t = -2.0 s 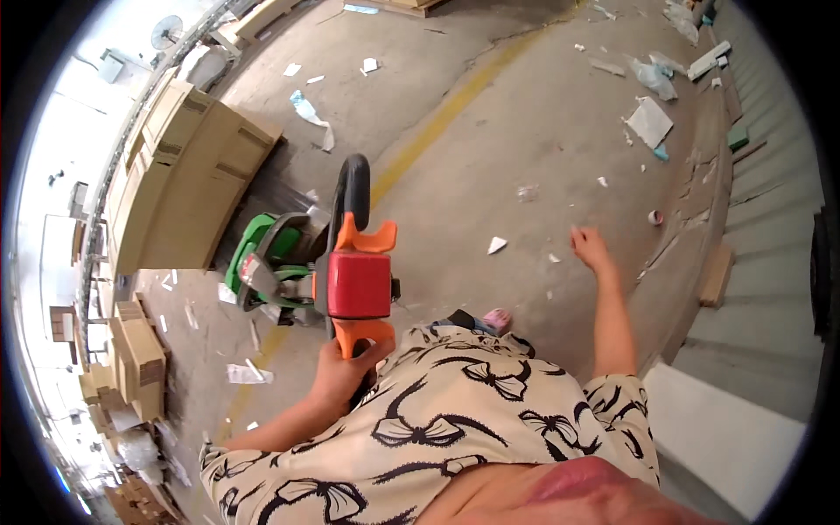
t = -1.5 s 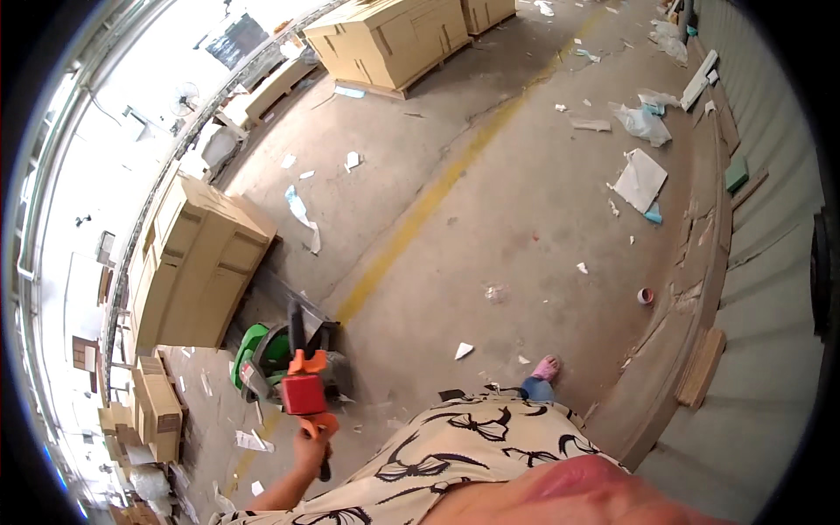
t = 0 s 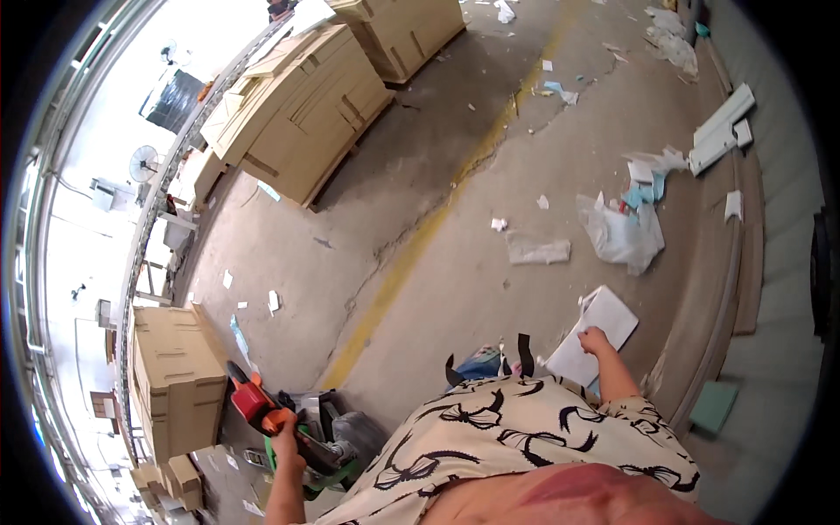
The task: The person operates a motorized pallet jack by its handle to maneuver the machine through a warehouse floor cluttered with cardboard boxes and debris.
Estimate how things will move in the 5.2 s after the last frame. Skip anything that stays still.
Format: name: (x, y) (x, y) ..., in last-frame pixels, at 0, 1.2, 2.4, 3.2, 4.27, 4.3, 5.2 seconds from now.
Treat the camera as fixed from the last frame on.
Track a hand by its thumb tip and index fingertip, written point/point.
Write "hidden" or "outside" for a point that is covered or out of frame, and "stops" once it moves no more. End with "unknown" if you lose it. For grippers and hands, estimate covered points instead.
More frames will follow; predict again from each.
green motorized pallet jack: (304, 446) (471, 103) outside outside outside outside outside
left hand: (290, 414)/(291, 424) (465, 94)/(465, 100) outside outside outside outside outside
right hand: (578, 335)/(581, 342) (610, 83)/(613, 91) (621, 28)/(624, 32) (614, 2)/(617, 4) (641, 10)/(642, 13) (638, 6)/(640, 9) (650, 3)/(652, 4)

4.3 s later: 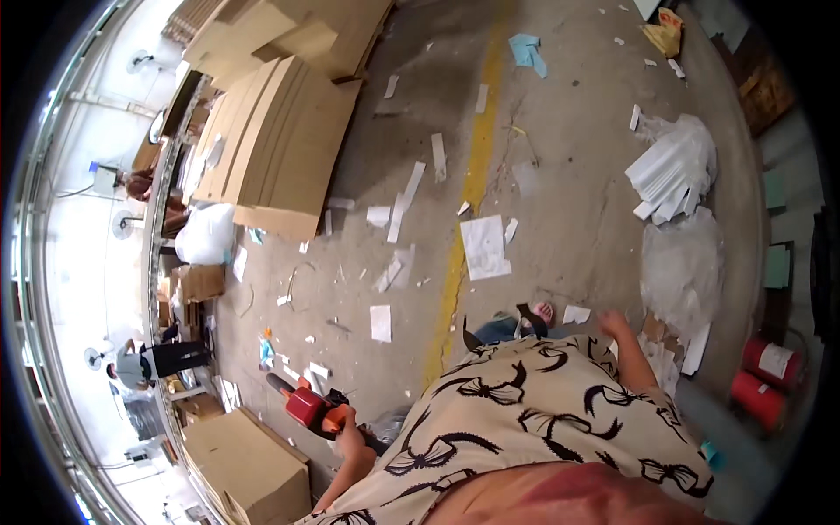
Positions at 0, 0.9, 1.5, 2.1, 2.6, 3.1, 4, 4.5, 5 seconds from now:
green motorized pallet jack: (344, 430) (438, 75) outside outside outside outside outside stops
left hand: (346, 410)/(348, 422) (450, 70)/(452, 80) outside outside outside outside outside stops
right hand: (599, 316)/(602, 320) (664, 139)/(670, 146) (594, 6)/(599, 11) outside outside outside outside outside outside

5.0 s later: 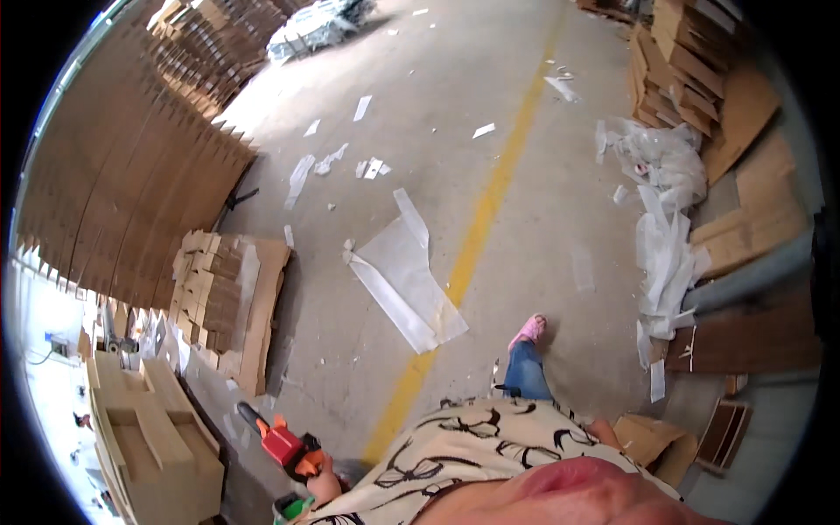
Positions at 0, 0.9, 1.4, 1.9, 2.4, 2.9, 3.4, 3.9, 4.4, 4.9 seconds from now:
green motorized pallet jack: (299, 472) (402, 159) (445, 56) (446, 22) outside outside outside outside outside outside
left hand: (327, 453)/(325, 460) (431, 157)/(428, 168) (458, 59)/(460, 64) (456, 27)/(458, 28) outside outside outside outside outside outside
right hand: (587, 426)/(589, 426) (602, 183)/(605, 190) (557, 75)/(560, 80) (576, 72)/(580, 75) (541, 26)/(544, 30) (552, 23)/(556, 24) (544, 6)/(546, 9) outside outside outside

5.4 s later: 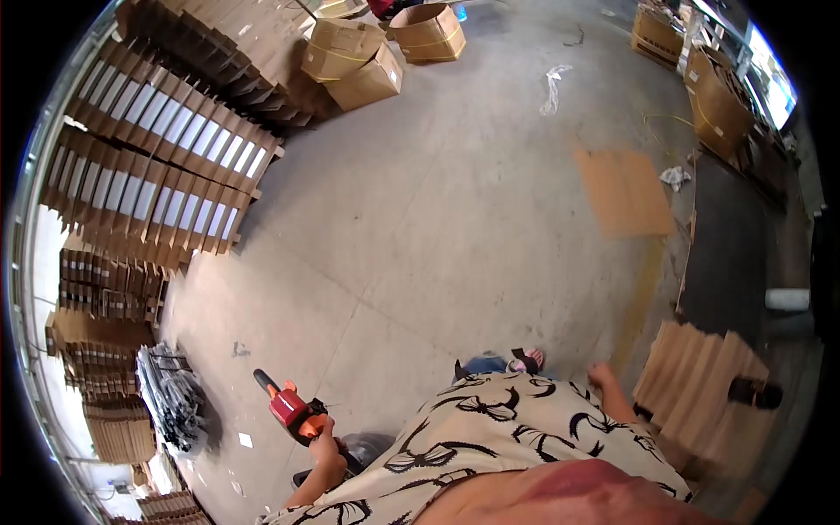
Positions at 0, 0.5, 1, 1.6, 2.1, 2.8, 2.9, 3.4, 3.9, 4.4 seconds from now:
green motorized pallet jack: (320, 446) (392, 301) (480, 115) (523, 25) outside outside outside outside outside outside
left hand: (328, 418)/(329, 430) (418, 251)/(415, 267) (480, 100)/(479, 110) (525, 26)/(524, 32) outside outside outside outside outside outside
right hand: (586, 367)/(590, 372) (610, 234)/(614, 240) (628, 136)/(633, 143) (631, 77)/(637, 83) (624, 39)/(628, 43) (633, 21)/(637, 23) (632, 17)/(636, 20) outside outside outside

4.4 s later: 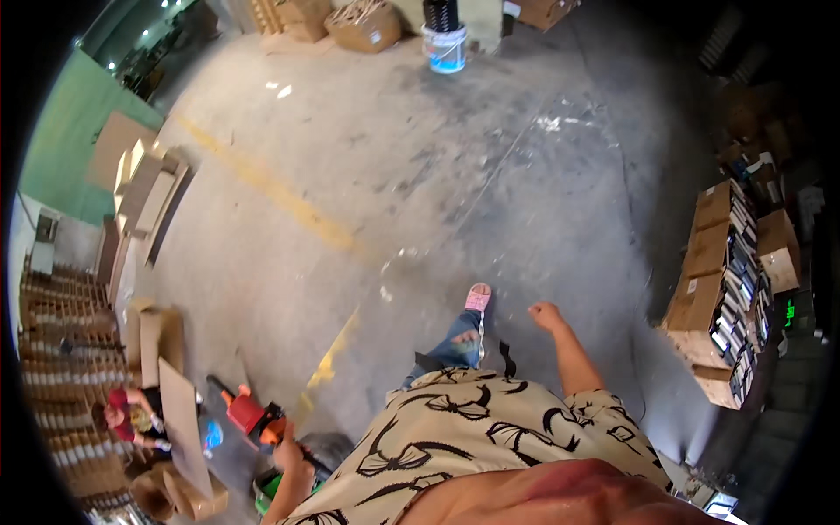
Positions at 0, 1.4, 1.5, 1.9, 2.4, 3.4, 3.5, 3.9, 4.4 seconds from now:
green motorized pallet jack: (283, 478) (487, 58) (494, 43) (519, 1) outside outside outside outside outside
left hand: (290, 422)/(291, 432) (468, 47)/(466, 53) (480, 37)/(479, 42) (537, 14)/(536, 17) outside outside/(643, 2) outside outside outside
right hand: (530, 308)/(534, 311) (596, 104)/(598, 106) (600, 90)/(602, 93) (559, 31)/(560, 35) outside outside outside outside outside

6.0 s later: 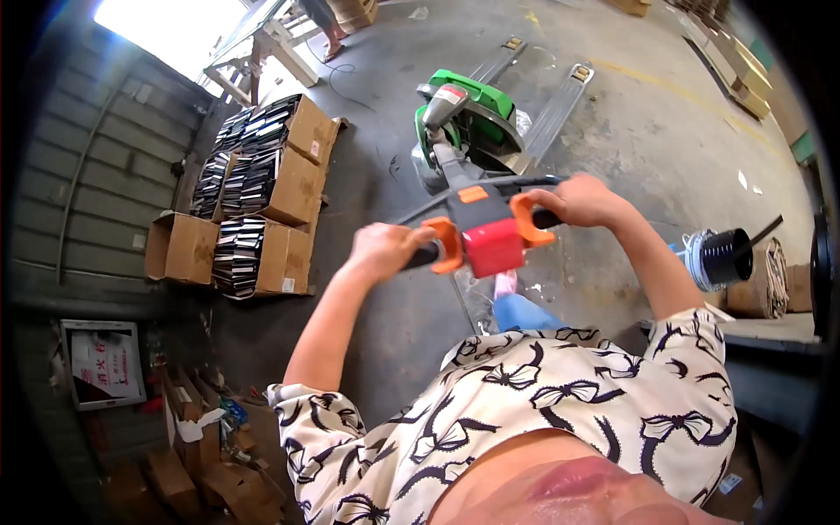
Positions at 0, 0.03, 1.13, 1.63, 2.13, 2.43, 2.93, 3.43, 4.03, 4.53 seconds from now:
green motorized pallet jack: (466, 121) (473, 119) (420, 32) outside (422, 2) outside (577, 31) (642, 50) (710, 83) (743, 106)
left hand: (441, 234)/(422, 252) (426, 229)/(409, 245) (283, 59)/(284, 59) outside/(290, 7) outside/(352, 0) (402, 1)/(400, 4) outside (600, 39)/(595, 40) (681, 74)/(670, 74) (728, 112)/(718, 110)
right hand: (547, 198)/(554, 205) (536, 203)/(530, 202) (303, 68)/(328, 82) (303, 3)/(308, 25) (341, 22)/(346, 35) (401, 22)/(405, 36) (500, 10)/(492, 29) (611, 56)/(610, 72) (699, 96)/(698, 108) (745, 141)/(746, 148)

